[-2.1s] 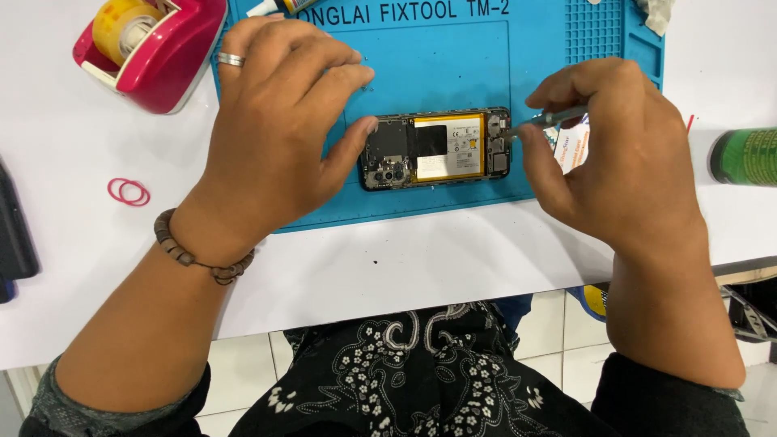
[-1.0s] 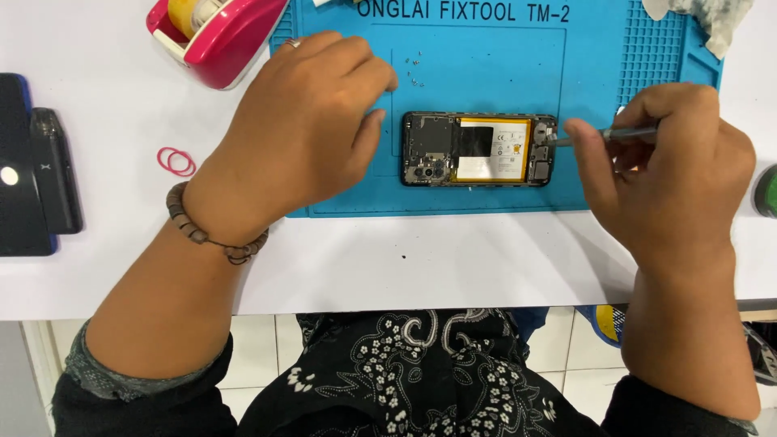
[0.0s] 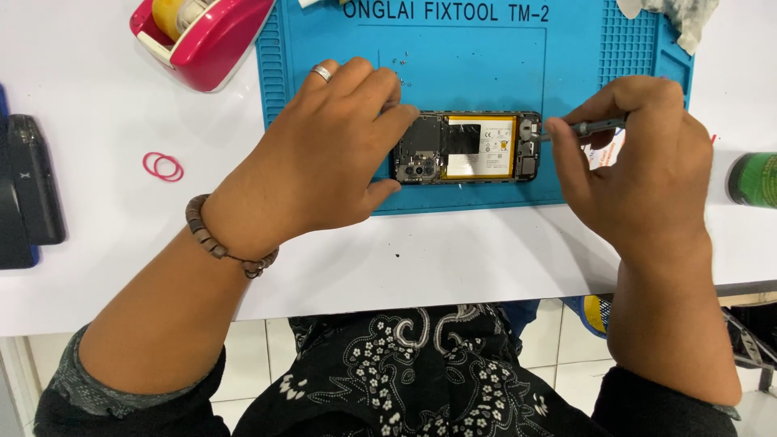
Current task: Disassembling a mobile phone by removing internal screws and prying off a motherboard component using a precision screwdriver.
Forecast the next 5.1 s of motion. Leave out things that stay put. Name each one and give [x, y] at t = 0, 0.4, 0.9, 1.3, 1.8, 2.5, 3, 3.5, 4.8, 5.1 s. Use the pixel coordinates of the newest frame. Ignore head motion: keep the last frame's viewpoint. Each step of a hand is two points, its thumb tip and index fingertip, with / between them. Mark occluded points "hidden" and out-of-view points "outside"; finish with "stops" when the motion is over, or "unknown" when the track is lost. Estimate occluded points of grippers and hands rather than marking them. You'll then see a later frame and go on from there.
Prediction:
silver precision screwdriver: [583, 129] [461, 157] [445, 156] hidden hidden [444, 160] [470, 156] [465, 162] hidden [445, 180]
left hand: [394, 184]/[405, 117] [394, 188]/[396, 127] [393, 185]/[388, 137] [392, 182]/[386, 134] [338, 129]/[373, 105] [374, 159]/[385, 149] [392, 94]/[370, 103] [390, 85]/[378, 96] [393, 170]/[409, 127] [391, 170]/[410, 124]
right hand: [556, 119]/[604, 108] [437, 161]/[466, 138] [416, 163]/[453, 136] [393, 166]/[436, 179] [466, 163]/[411, 153] [415, 158]/[442, 143] [450, 147]/[479, 131] [448, 152]/[472, 142] [483, 179]/[442, 170] [438, 159]/[464, 168]

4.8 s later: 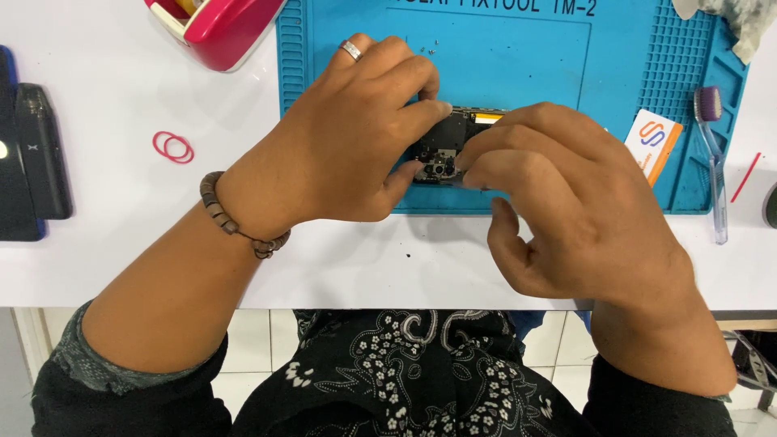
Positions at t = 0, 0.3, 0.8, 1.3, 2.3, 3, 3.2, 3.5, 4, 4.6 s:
silver precision screwdriver: hidden [474, 182] [502, 171] [482, 167] hidden [478, 178] [481, 176] [511, 156] [587, 152] [569, 158]
black and silver motherboard cover plate: [442, 143] [442, 143] [442, 143] [442, 143] [442, 143] [442, 143] [442, 143] [442, 143] [442, 143] [472, 144]
left hand: [415, 165]/[437, 120] [413, 164]/[438, 118] [441, 190]/[458, 149] [414, 65]/[408, 83] [409, 191]/[448, 85] [419, 194]/[433, 135] [418, 193]/[423, 148] [439, 161]/[422, 162] [422, 90]/[432, 62] [474, 149]/[459, 129]
right hand: [515, 184]/[474, 173] [468, 159]/[496, 172] [469, 170]/[517, 149] [459, 154]/[492, 148] [456, 168]/[466, 185] [434, 176]/[480, 157] [440, 171]/[481, 156] [478, 141]/[511, 148] [582, 94]/[562, 77] [555, 98]/[536, 80]

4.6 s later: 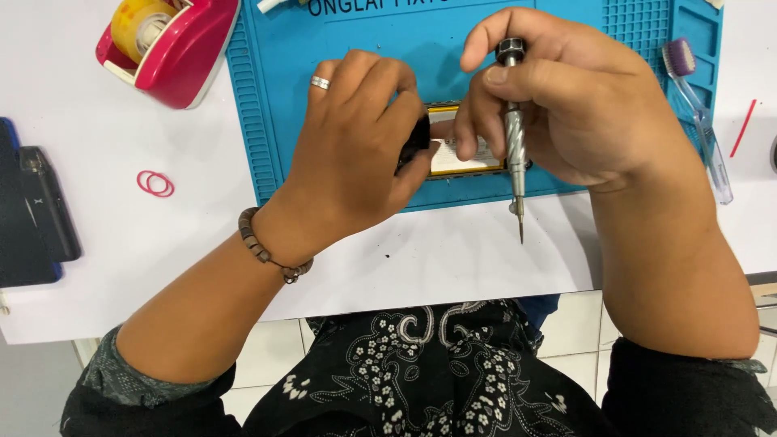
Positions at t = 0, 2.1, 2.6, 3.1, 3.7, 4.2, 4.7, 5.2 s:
silver precision screwdriver: [515, 140] [525, 103] [535, 103] [536, 105] [498, 167] [522, 179] [525, 181] [524, 186]
black and silver motherboard cover plate: [416, 138] [309, 58] [302, 59] stops
left hand: [430, 142]/[407, 125] [279, 38]/[275, 38] [417, 172]/[402, 169] [413, 151]/[410, 170] [395, 185]/[389, 122] [415, 183]/[404, 124] [393, 135]/[396, 139] [391, 135]/[398, 134]
right hand: [490, 82]/[468, 66] [530, 40]/[519, 18] [526, 35]/[524, 21] [526, 34]/[527, 8] [472, 107]/[452, 95] [474, 121]/[455, 117] [483, 115]/[464, 98] [491, 125]/[477, 110]

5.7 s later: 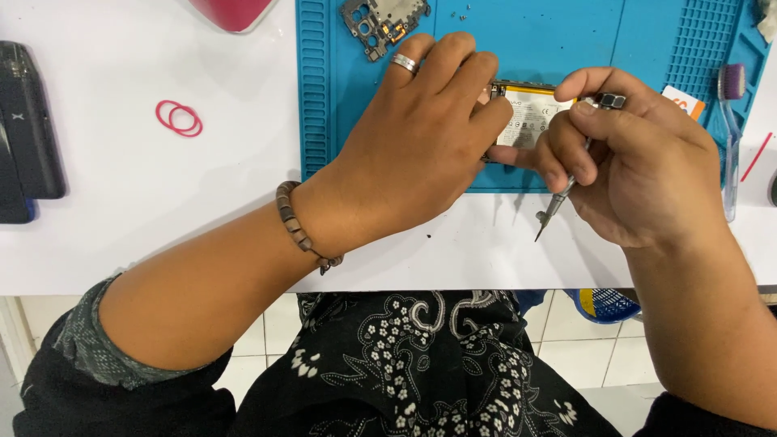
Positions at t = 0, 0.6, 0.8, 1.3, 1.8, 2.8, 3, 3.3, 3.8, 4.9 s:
silver precision screwdriver: [577, 168] [643, 166] [703, 174] [692, 179] [635, 193] [638, 222] [646, 209] [642, 187] [674, 144] [558, 143]
left hand: [467, 116]/[470, 126] [466, 166]/[480, 119] [343, 104]/[351, 83] [358, 92]/[356, 99] [446, 164]/[448, 170] [479, 202]/[475, 173] [488, 199]/[476, 169] [501, 191]/[500, 146] [490, 181]/[487, 143] [478, 182]/[481, 166]
right hand: [574, 110]/[560, 99] [662, 112]/[643, 94] [769, 140]/[696, 152] outside/[733, 119] [658, 186]/[700, 171] [594, 241]/[712, 221] [607, 221]/[709, 203] [606, 193]/[703, 179] [644, 132]/[740, 127] [517, 142]/[539, 130]

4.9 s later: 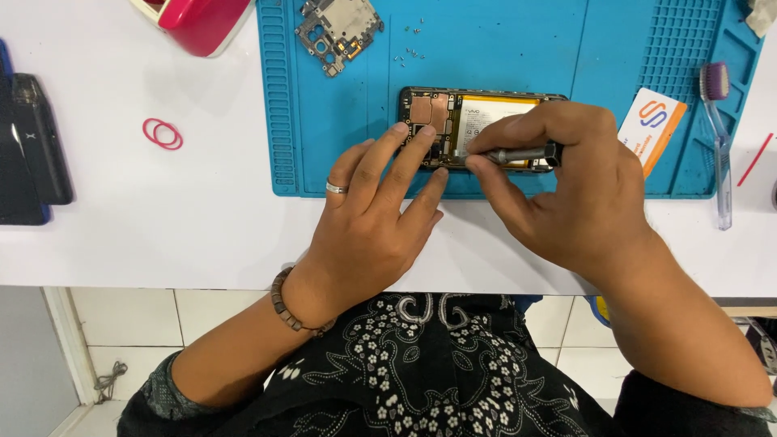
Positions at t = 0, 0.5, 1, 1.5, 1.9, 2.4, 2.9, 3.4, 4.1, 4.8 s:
silver precision screwdriver: [512, 155] [478, 173] [472, 171] [467, 168] [467, 168] [467, 169] [567, 145] [497, 216] [563, 195] [631, 174]
left hand: [442, 191]/[443, 176] [442, 188]/[446, 173] [438, 189]/[441, 179] [440, 188]/[443, 177] [436, 188]/[442, 175] [437, 188]/[438, 180] [437, 195]/[435, 184] [442, 189]/[441, 171] [434, 177]/[436, 172] [335, 60]/outside
right hand: [474, 154]/[494, 143] [462, 176]/[475, 156] [441, 173]/[487, 173] [459, 172]/[480, 164] [453, 161]/[483, 167] [443, 165]/[473, 153] [531, 128]/[574, 122] [502, 188]/[476, 174] [467, 178]/[452, 167] [577, 171]/[631, 122]

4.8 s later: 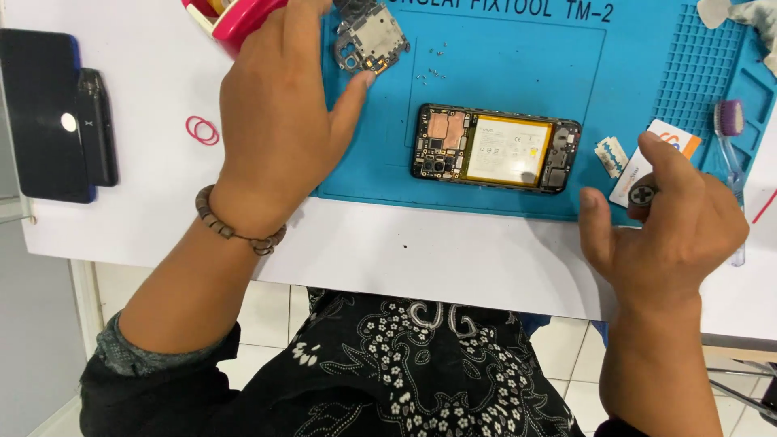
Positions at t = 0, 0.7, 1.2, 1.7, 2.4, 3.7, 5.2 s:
silver precision screwdriver: [642, 194] [641, 208] [663, 219] [550, 123] [532, 117] [516, 124] [484, 156]
black and silver motherboard cover plate: [371, 39] [374, 44] [367, 52] [468, 141] [456, 143] [448, 140] [445, 143]
left hand: [364, 70]/[330, 9] [357, 72]/[343, 13] [355, 77]/[343, 14] [475, 178]/[495, 194] [436, 167]/[457, 114] [423, 161]/[443, 113] [423, 158]/[425, 140]
right hand: [589, 188]/[645, 144] [604, 184]/[643, 151] [629, 179]/[663, 155] [487, 147]/[486, 127] [486, 144]/[484, 106] [474, 146]/[476, 115] [472, 134]/[469, 110]

